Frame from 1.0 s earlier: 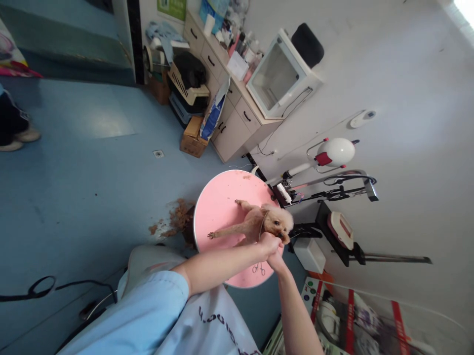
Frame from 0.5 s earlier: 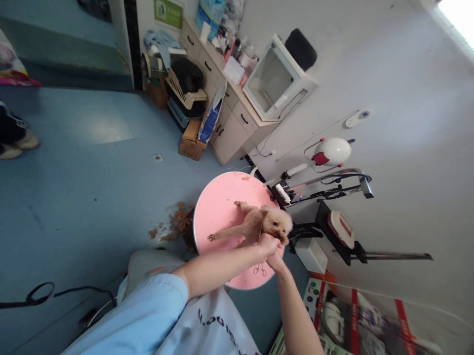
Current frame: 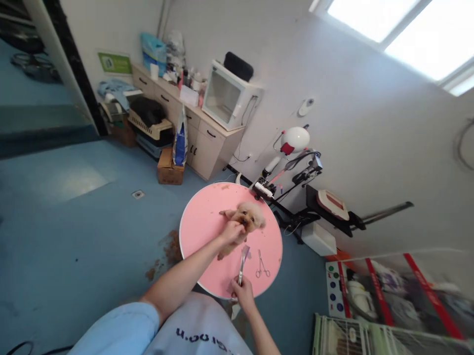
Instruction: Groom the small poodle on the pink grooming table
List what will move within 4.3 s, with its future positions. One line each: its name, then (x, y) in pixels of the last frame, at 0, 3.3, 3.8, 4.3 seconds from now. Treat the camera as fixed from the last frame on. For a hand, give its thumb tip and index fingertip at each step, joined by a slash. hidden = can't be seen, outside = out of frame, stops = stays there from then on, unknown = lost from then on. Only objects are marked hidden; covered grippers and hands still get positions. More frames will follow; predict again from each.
small apricot poodle: (241, 222) (255, 225) (255, 225) (251, 223)

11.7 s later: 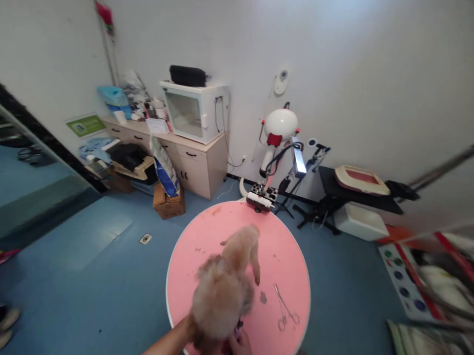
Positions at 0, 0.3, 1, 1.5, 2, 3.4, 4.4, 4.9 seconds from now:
small apricot poodle: hidden (241, 272) (255, 291) (254, 309) (252, 304) (226, 291) (233, 283) (236, 282)
pink and blue nail clippers: hidden (233, 337) outside outside outside outside outside outside

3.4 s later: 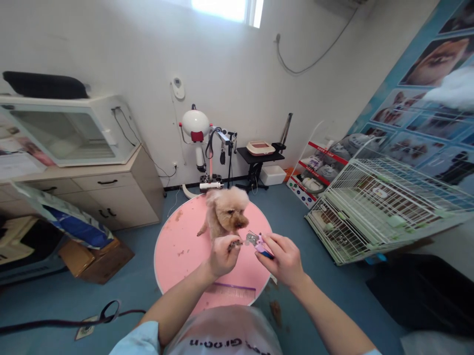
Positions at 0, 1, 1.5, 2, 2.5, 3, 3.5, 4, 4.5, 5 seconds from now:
small apricot poodle: (224, 213) (225, 212) (227, 212) (226, 212) (224, 213) (224, 213) (223, 212) (224, 211) (227, 222) (230, 227)
pink and blue nail clippers: (259, 246) (252, 248) (251, 248) (252, 250) (256, 251) (255, 249) (256, 249) (256, 250) (250, 265) (250, 277)
left hand: (238, 243)/(241, 242) (239, 242)/(246, 242) (239, 242)/(245, 244) (242, 243)/(248, 242) (243, 246)/(251, 236) (246, 244)/(255, 233) (249, 245)/(258, 234) (249, 245)/(258, 235) (253, 279)/(251, 245) (239, 263)/(238, 273)
right hand: (260, 252)/(260, 237) (251, 252)/(251, 235) (251, 252)/(250, 237) (253, 253)/(253, 239) (257, 255)/(258, 240) (258, 253)/(257, 242) (261, 252)/(258, 242) (264, 253)/(259, 242) (240, 261)/(241, 266) (240, 273)/(244, 278)

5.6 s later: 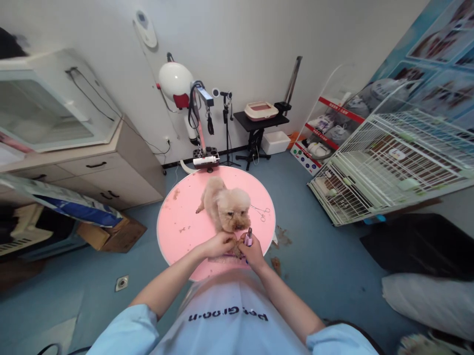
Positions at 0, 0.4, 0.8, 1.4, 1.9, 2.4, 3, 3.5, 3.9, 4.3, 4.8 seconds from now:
small apricot poodle: (226, 208) (228, 207) (229, 208) (228, 208) (228, 209) (227, 209) (228, 209) (218, 206) (202, 202) (190, 203) (180, 212)
pink and blue nail clippers: (249, 239) (243, 245) (240, 242) (242, 242) (240, 241) (240, 242) (237, 240) (235, 238) (252, 237) (254, 243) (238, 240)
left hand: (237, 244)/(234, 249) (237, 236)/(236, 245) (239, 236)/(238, 244) (238, 241)/(239, 239) (236, 239)/(240, 234) (236, 240)/(241, 237) (235, 239)/(238, 240) (219, 238)/(223, 242) (236, 231)/(241, 224) (236, 238)/(236, 237) (225, 241)/(228, 236)

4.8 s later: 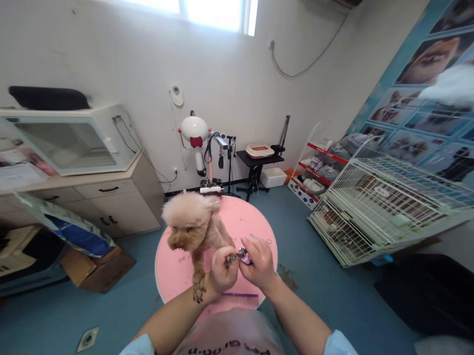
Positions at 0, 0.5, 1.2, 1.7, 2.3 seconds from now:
small apricot poodle: (197, 228) (199, 222) (200, 218) stops
pink and blue nail clippers: (244, 256) (245, 256) (246, 251) (253, 253) (254, 251)
left hand: (234, 257)/(236, 252) (233, 253)/(236, 249) (234, 247)/(237, 249) (240, 250)/(244, 251) (242, 251)/(243, 259)
right hand: (243, 254)/(241, 238) (245, 252)/(244, 235) (250, 249)/(241, 234) stops

